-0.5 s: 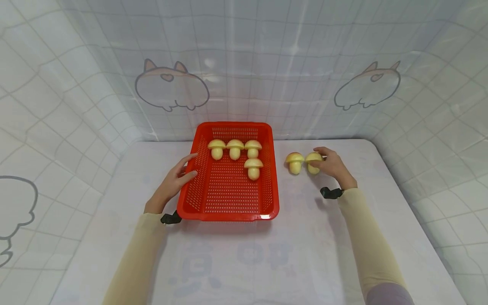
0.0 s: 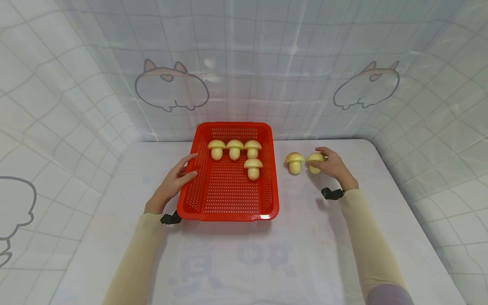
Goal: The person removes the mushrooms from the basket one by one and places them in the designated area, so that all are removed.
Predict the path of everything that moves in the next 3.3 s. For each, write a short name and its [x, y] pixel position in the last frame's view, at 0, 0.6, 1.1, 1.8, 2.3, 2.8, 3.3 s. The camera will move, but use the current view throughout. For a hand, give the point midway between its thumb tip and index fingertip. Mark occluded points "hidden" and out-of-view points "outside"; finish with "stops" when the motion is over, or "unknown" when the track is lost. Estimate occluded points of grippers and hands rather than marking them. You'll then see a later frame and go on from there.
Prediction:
right hand: [308, 156] [306, 157] [307, 155] [302, 140] [282, 138] [264, 142] [249, 147]

